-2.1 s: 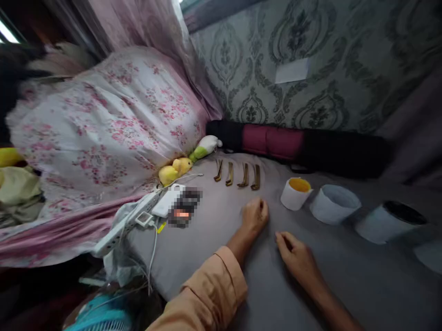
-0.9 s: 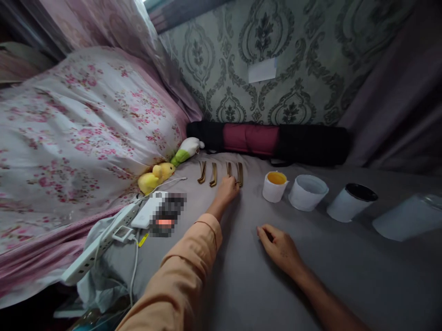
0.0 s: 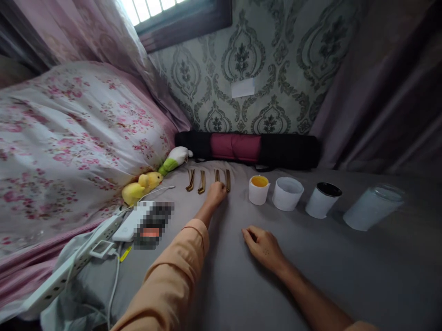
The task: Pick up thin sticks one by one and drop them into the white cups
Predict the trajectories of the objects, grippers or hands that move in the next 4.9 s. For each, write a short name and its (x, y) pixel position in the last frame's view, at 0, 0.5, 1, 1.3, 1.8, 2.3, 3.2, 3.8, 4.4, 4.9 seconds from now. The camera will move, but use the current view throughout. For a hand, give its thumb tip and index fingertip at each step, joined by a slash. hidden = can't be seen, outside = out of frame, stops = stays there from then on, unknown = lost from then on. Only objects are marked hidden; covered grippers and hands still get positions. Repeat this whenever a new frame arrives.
thin gold stick: hidden (227, 186) (226, 193) (228, 196) (234, 193) (249, 189) (271, 207) (275, 208) stops
left hand: (225, 188)/(227, 190) (229, 188)/(231, 189) (231, 194)/(233, 192) (232, 201)/(235, 197) (242, 212)/(244, 207) (249, 219)/(254, 214) (257, 229)/(265, 225) (255, 228)/(262, 226) (254, 228)/(260, 225) (257, 228)/(260, 220)
right hand: (246, 231)/(249, 243) (246, 231)/(249, 243) (245, 232)/(250, 243) (246, 229)/(248, 239) (258, 217)/(252, 223) (267, 214)/(259, 215) (273, 210)/(267, 209) (271, 212)/(268, 212) stops

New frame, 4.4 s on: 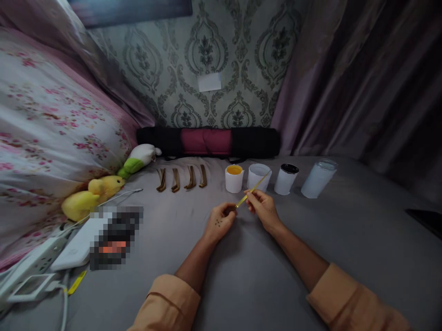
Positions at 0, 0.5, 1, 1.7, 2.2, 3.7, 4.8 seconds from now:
thin gold stick: (251, 191) (253, 189) (254, 195) (255, 198) (257, 197) (293, 190) (381, 144)
left hand: (234, 213)/(239, 209) (237, 211)/(238, 205) (238, 211)/(242, 207) (239, 214)/(243, 209) (239, 214)/(242, 210) (231, 207)/(235, 204) (229, 208)/(232, 203)
right hand: (249, 192)/(244, 193) (250, 191)/(247, 193) (253, 194)/(250, 196) (275, 182)/(268, 185) (285, 176)/(276, 180) (326, 170)/(320, 174) (439, 115)/(414, 124)

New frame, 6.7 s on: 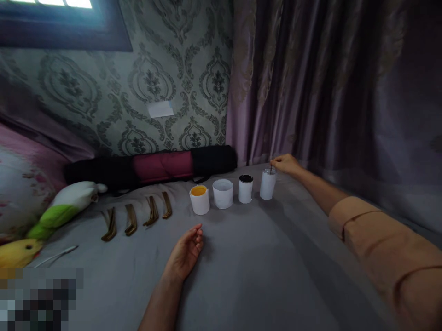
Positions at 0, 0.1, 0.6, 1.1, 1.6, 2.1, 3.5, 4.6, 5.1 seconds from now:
left hand: (197, 231)/(200, 226) (198, 231)/(201, 226) (198, 231)/(200, 226) (198, 231)/(200, 226) (198, 231)/(200, 226) (197, 230)/(200, 226) (190, 222)/(191, 222) (170, 209)/(167, 210) (168, 214)/(167, 212)

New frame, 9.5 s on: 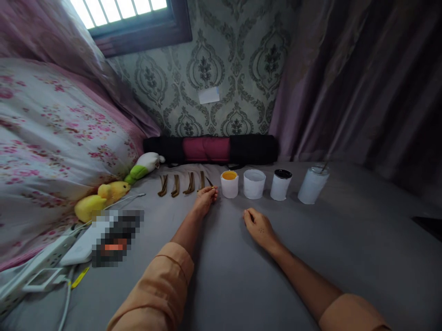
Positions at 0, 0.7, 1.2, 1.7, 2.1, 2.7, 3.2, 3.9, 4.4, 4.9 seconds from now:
thin gold stick: (209, 182) (213, 190) (216, 184) (229, 180) (243, 184) (259, 193) (263, 200) (264, 201) (269, 200) (270, 202)
left hand: (217, 189)/(217, 188) (223, 198)/(223, 196) (227, 203)/(230, 199) (231, 207)/(236, 203) (233, 211)/(238, 204) (236, 215)/(240, 208) (236, 215)/(241, 209) (237, 214)/(241, 207) (244, 215)/(246, 210) (247, 216)/(250, 214)
right hand: (246, 212)/(245, 220) (246, 212)/(245, 220) (247, 212)/(242, 214) (248, 211)/(244, 210) (249, 210)/(247, 204) (247, 211)/(248, 199) (252, 206)/(249, 203) (254, 205)/(251, 204) (260, 204)/(256, 203) (262, 206)/(258, 205)

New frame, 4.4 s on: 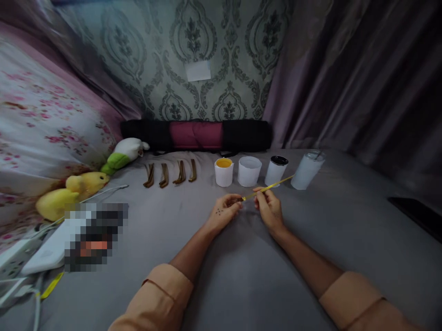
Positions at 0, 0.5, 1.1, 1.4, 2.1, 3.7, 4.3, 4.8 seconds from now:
thin gold stick: (268, 188) (269, 189) (264, 193) (262, 195) (263, 195) (291, 190) (353, 156) (368, 135)
left hand: (242, 204)/(243, 198) (245, 204)/(248, 202) (245, 206)/(248, 204) (245, 206)/(247, 205) (244, 205)/(246, 204) (234, 200)/(236, 199) stops
right hand: (259, 192)/(254, 191) (261, 194)/(255, 192) (264, 192)/(256, 195) (268, 189)/(260, 192) (293, 181)/(283, 181) (330, 172)/(322, 177) (432, 129)/(410, 136) outside/(416, 111)

